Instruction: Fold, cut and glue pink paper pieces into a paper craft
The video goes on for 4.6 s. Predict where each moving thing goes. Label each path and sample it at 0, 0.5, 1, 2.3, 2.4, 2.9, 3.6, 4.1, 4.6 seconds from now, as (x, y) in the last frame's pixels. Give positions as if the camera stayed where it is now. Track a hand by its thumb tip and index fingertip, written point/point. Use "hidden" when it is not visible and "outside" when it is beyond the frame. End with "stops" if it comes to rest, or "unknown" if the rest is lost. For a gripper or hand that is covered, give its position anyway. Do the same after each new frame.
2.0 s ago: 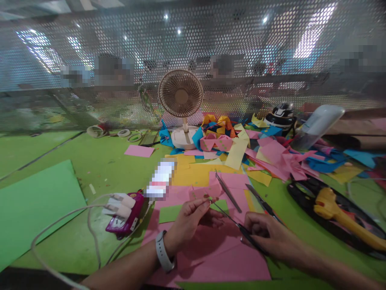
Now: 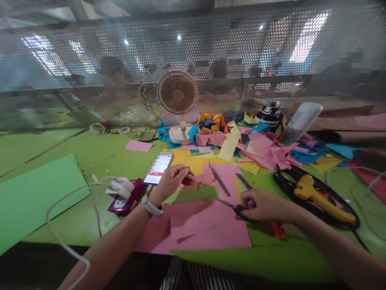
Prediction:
black-handled scissors: (236, 209) (246, 182) (250, 176) (248, 180) stops
yellow hot glue gun: (315, 196) (315, 196) (315, 196) (306, 189) (307, 189) (268, 164) (218, 162) (237, 161) (234, 167)
folded pink paper craft: (195, 180) (195, 180) (195, 180) (183, 157) (183, 155) (183, 155) (171, 150) (181, 152) (197, 171)
left hand: (191, 169)/(193, 175) (179, 166)/(183, 158) (181, 167)/(184, 167) (173, 166)/(174, 156) (173, 166)/(172, 156) (175, 167)/(173, 157) (165, 162)/(162, 153) (172, 166)/(169, 159) (188, 180)/(188, 168)
right hand: (239, 212)/(249, 211) (250, 187)/(257, 187) (251, 176)/(255, 177) (309, 197)/(318, 196) (310, 197)/(318, 194) (264, 168)/(259, 168) (209, 174)/(212, 171) (224, 167)/(227, 168) (216, 175)/(221, 171)

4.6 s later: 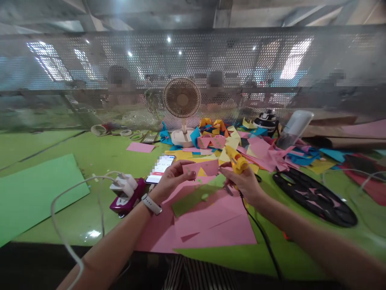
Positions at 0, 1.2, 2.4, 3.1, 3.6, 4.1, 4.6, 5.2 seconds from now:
yellow hot glue gun: (238, 163) (238, 167) (228, 176) (228, 176) (228, 176) (228, 172) (291, 183) (300, 197)
folded pink paper craft: (201, 168) (195, 165) (196, 165) (196, 165) (195, 165) (193, 161) (177, 150) (180, 152)
left hand: (194, 175)/(194, 164) (201, 167)/(205, 171) (203, 169)/(206, 172) (203, 169)/(205, 172) (204, 169)/(206, 171) (200, 166)/(201, 163) (185, 154)/(183, 154) (188, 156)/(187, 157)
right hand: (221, 170)/(225, 168) (226, 175)/(226, 173) (218, 187)/(222, 190) (218, 186)/(218, 184) (218, 186)/(220, 188) (222, 182)/(225, 179) (288, 189)/(295, 185) (241, 187)/(242, 184)

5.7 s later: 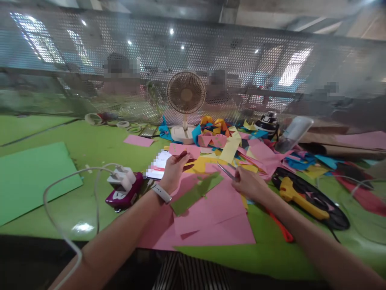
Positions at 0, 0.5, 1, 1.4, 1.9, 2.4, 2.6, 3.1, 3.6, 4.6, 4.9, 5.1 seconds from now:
metal tweezers: (227, 172) (242, 173) (240, 178) (242, 178) (227, 182) (226, 183) (226, 183) (235, 175) (246, 167) stops
folded pink paper craft: (184, 151) (185, 152) (187, 154) (189, 154) (189, 154) (190, 155) (190, 155) (196, 160) (206, 166) (207, 168) (204, 168) (203, 168)
tiny green paper cutout: hidden hidden hidden hidden (205, 197) (205, 197) (205, 196) (209, 186) (216, 176) (217, 179) (216, 176) (214, 175)
left hand: (191, 155)/(191, 157) (192, 156)/(192, 157) (194, 158)/(194, 159) (196, 159)/(194, 159) (197, 159)/(195, 160) (197, 160)/(195, 160) (197, 160)/(195, 160) (202, 164)/(202, 166) (212, 174)/(212, 178) (217, 179)/(216, 183) (215, 177)/(214, 181) (214, 174)/(215, 178)
right hand: (235, 182)/(236, 179) (247, 163)/(243, 160) (234, 178)/(236, 184) (231, 177)/(232, 181) (221, 181)/(224, 182) (219, 182)/(222, 184) (219, 181)/(223, 183) (229, 171)/(228, 169) (241, 164)/(240, 161) (240, 166)/(240, 163) stops

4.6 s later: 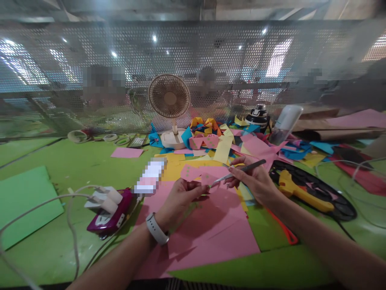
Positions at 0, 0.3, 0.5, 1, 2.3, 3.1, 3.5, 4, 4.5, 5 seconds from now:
tiny green paper cutout: (209, 187) (207, 184) (205, 182) (205, 181) (204, 181) (209, 182) stops
left hand: (209, 187)/(209, 191) (206, 184)/(207, 189) (205, 182)/(208, 185) (204, 182)/(207, 182) (204, 182)/(207, 184) (208, 187)/(209, 190) (208, 188)/(210, 192) stops

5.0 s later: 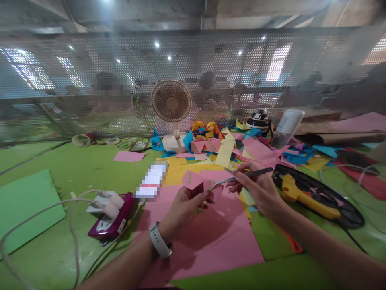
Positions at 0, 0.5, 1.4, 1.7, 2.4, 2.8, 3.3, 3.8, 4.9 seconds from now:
metal tweezers: (242, 176) (243, 176) (245, 177) (244, 187) (240, 190) (240, 190) (240, 185) (236, 183) (242, 179)
left hand: (210, 192)/(213, 198) (210, 192)/(214, 197) (210, 191)/(213, 198) (211, 192)/(213, 198) (212, 194)/(214, 191) (211, 193)/(213, 189) (211, 194)/(213, 192) (216, 199)/(216, 201) (208, 187)/(210, 189)
right hand: (236, 173)/(239, 171) (236, 172)/(239, 171) (240, 172)/(242, 170) (229, 183)/(224, 179) (224, 193)/(220, 183) (224, 193)/(220, 183) (226, 190)/(222, 181) (222, 192)/(219, 177) (232, 184)/(225, 171)

